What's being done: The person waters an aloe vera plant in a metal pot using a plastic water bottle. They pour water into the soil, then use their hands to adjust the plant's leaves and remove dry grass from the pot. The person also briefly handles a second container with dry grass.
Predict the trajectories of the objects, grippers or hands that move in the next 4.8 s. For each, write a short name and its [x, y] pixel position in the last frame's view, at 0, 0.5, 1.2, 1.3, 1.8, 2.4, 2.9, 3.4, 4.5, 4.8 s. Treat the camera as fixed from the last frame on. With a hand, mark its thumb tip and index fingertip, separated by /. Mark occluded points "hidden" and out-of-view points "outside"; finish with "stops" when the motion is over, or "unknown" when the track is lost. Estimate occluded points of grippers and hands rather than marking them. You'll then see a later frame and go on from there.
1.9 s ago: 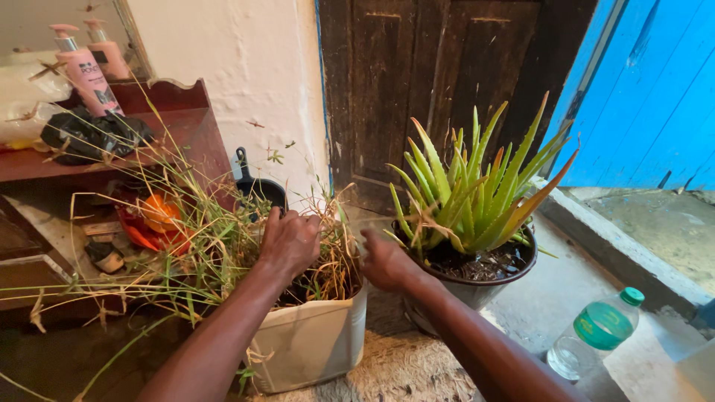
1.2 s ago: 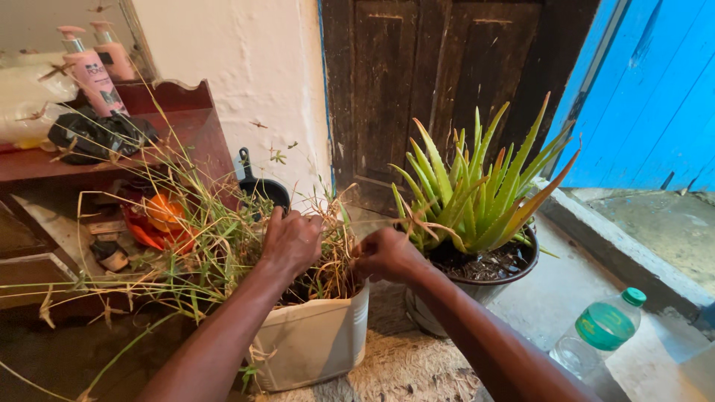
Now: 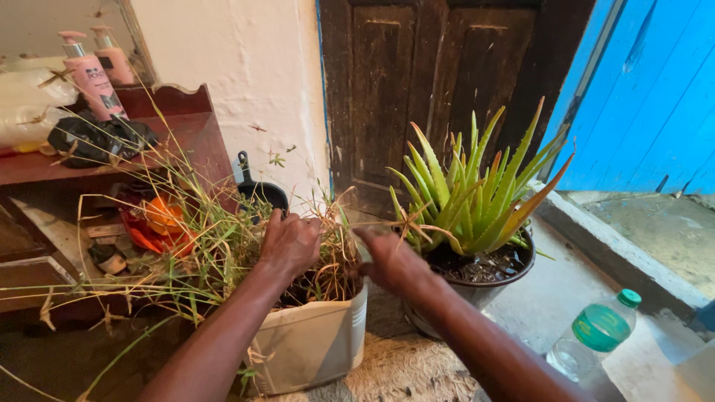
left hand: [310, 237]/[310, 235] [313, 232]/[310, 227] [333, 220]/[314, 183] [337, 221]/[320, 182] [364, 238]/[368, 206] [379, 249]/[382, 228] [394, 249]/[390, 229] [332, 249]/[338, 225] [359, 241]/[345, 219] [407, 237]/[393, 200]
right hand: [349, 273]/[352, 233] [325, 288]/[331, 272] [329, 288]/[345, 256] [331, 288]/[343, 252] [414, 210]/[404, 205] [530, 202]/[548, 176] [503, 202]/[527, 159] [337, 287]/[342, 243] [440, 216]/[441, 186] [456, 225]/[455, 203]

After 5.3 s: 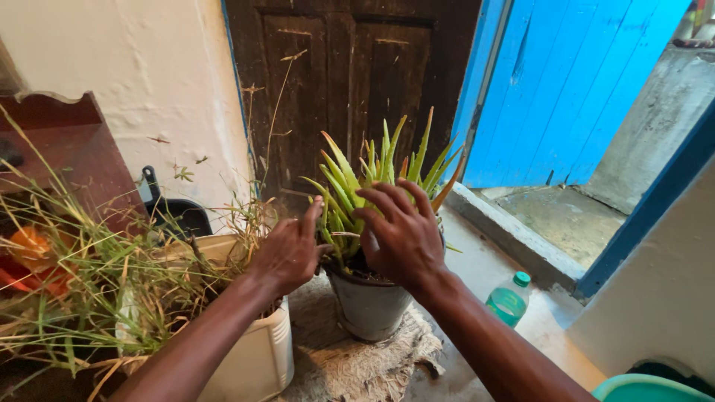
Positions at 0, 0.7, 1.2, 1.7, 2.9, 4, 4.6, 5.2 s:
long dry grass stalk: hidden hidden hidden hidden [227, 219] [255, 193] [226, 165] [269, 213]
left hand: [328, 246]/[317, 201] [252, 270]/[230, 277] [249, 271]/[226, 277] [250, 271]/[226, 277] [247, 294]/[240, 276] [251, 287]/[244, 269] [253, 279]/[233, 283] [257, 238]/[229, 215]
right hand: [368, 225]/[358, 214] [282, 268]/[272, 240] [274, 264]/[288, 252] [262, 223]/[263, 240] [208, 234]/[215, 237] [233, 214]/[242, 212] [224, 209]/[210, 198] [237, 219]/[222, 206]

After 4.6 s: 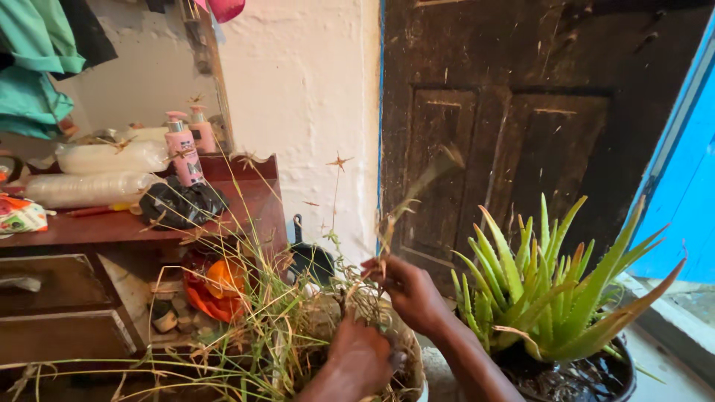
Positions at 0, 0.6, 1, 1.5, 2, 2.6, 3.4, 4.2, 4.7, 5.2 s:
clump of dry and green grass: [313, 329] [314, 344] [314, 344] [314, 344] [314, 344] [314, 344] [316, 338] [315, 341] [316, 341] [306, 348]
long dry grass stalk: [388, 237] [437, 301] [438, 273] [422, 267] [232, 350] outside hidden hidden hidden hidden
left hand: [395, 360]/[372, 356] [420, 325]/[392, 292] [404, 285]/[397, 278] [362, 282]/[366, 276] [263, 334]/[283, 329] outside [263, 331]/[265, 322] [258, 346]/[260, 336] [250, 362]/[252, 354] [264, 399]/[253, 388]
right hand: [381, 281]/[368, 267] [409, 304]/[395, 287] [417, 291]/[407, 275] [468, 260]/[466, 239] [396, 297]/[405, 271] [384, 334]/[398, 294] [383, 343]/[397, 300] outside outside [315, 374]/[323, 391]

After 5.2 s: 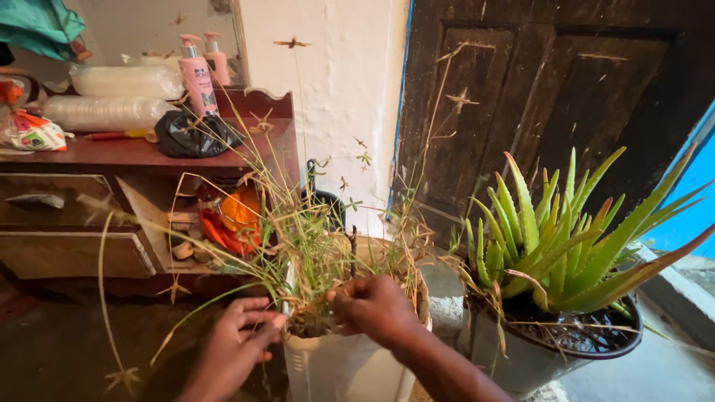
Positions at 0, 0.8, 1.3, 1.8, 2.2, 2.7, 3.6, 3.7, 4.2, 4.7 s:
clump of dry and green grass: [324, 266] [322, 269] [329, 267] [336, 265] [341, 265] [340, 264] [330, 264] [331, 264] [333, 267] [331, 270]
left hand: [279, 316]/[268, 307] [337, 333]/[328, 321] [432, 313]/[427, 277] [447, 303]/[447, 250] [428, 290]/[433, 264] [384, 277]/[398, 262] [355, 260]/[358, 267] [345, 268]/[347, 274] [348, 289]/[358, 287] [348, 304]/[350, 299]
right hand: [329, 297]/[335, 313] [353, 289]/[364, 286] [483, 190]/[487, 185] [569, 182]/[562, 192] [520, 227]/[517, 233] [394, 333]/[397, 325] [388, 301]/[391, 289] [397, 294]/[402, 279] [400, 303]/[404, 280] [398, 307]/[405, 283]

